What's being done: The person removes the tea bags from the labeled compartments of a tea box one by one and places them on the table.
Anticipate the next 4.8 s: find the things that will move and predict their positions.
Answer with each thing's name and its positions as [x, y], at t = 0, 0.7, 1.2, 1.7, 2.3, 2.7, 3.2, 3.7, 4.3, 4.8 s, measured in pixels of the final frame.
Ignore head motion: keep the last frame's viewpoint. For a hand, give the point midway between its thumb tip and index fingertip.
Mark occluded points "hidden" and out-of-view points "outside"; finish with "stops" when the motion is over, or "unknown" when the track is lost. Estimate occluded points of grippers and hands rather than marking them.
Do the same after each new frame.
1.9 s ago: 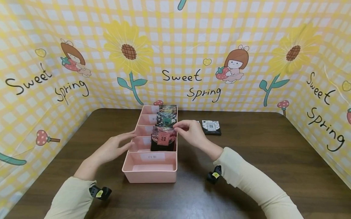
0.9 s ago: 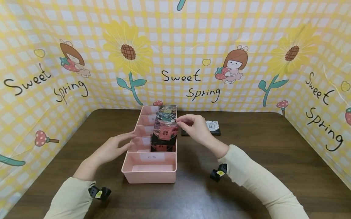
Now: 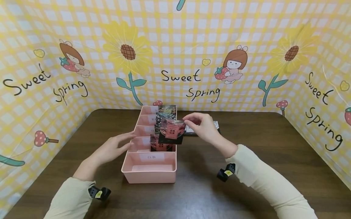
red and black tea bag: [172, 131] [179, 131] [189, 129] [199, 127] [210, 124] [216, 123] [222, 123] [228, 124] [230, 125] [231, 126]
right hand: [178, 120] [186, 120] [194, 118] [204, 116] [214, 114] [220, 113] [226, 114] [231, 116] stops

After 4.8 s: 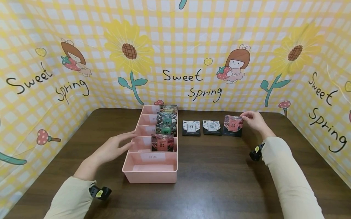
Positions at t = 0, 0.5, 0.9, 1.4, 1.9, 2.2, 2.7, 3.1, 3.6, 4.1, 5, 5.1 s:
right hand: [234, 116] [235, 117] [235, 117] [233, 118] [231, 117] [229, 115] [224, 113] [216, 113] [203, 119] [190, 126] [167, 134] [166, 134]

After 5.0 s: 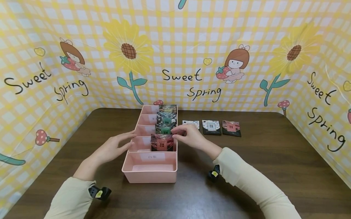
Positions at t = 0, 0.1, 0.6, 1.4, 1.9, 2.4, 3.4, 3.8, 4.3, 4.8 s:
red and black tea bag: [162, 144] [162, 144] [162, 143] [164, 135] [166, 130] [176, 127] [194, 135] [194, 139] [192, 141] [191, 143]
right hand: [166, 133] [165, 134] [165, 134] [169, 126] [172, 122] [184, 119] [198, 126] [196, 131] [194, 131] [192, 133]

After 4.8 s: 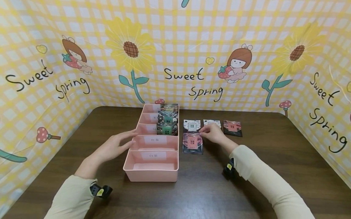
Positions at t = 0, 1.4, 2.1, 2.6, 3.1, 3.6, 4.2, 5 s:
green and black tea bag: [167, 130] [167, 130] [167, 130] [167, 130] [168, 128] [167, 125] [170, 119] [182, 118]
right hand: [194, 133] [186, 122] [171, 121] [168, 122] [169, 120] [170, 115] [175, 110] [187, 108]

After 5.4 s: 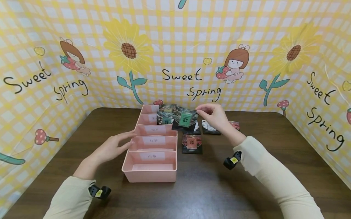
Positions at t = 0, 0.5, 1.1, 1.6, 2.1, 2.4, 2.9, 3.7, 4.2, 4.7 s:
green and black tea bag: [185, 119] [194, 122] [205, 128] [213, 132] [216, 138] [215, 141] [213, 143] [210, 142] stops
right hand: [190, 110] [199, 114] [210, 119] [216, 123] [219, 128] [217, 130] [214, 132] [214, 132] [211, 129] [199, 122]

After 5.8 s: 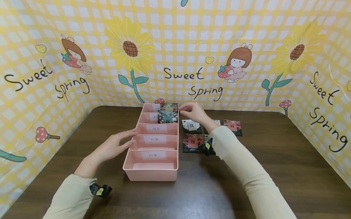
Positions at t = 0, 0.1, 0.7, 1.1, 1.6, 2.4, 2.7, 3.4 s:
teal floral tea bag: [168, 117] [168, 117] [167, 117] [167, 117] [168, 116] [168, 112] [170, 110] [177, 107]
right hand: [174, 111] [172, 111] [169, 112] [169, 112] [169, 111] [171, 105] [174, 103] [182, 101]

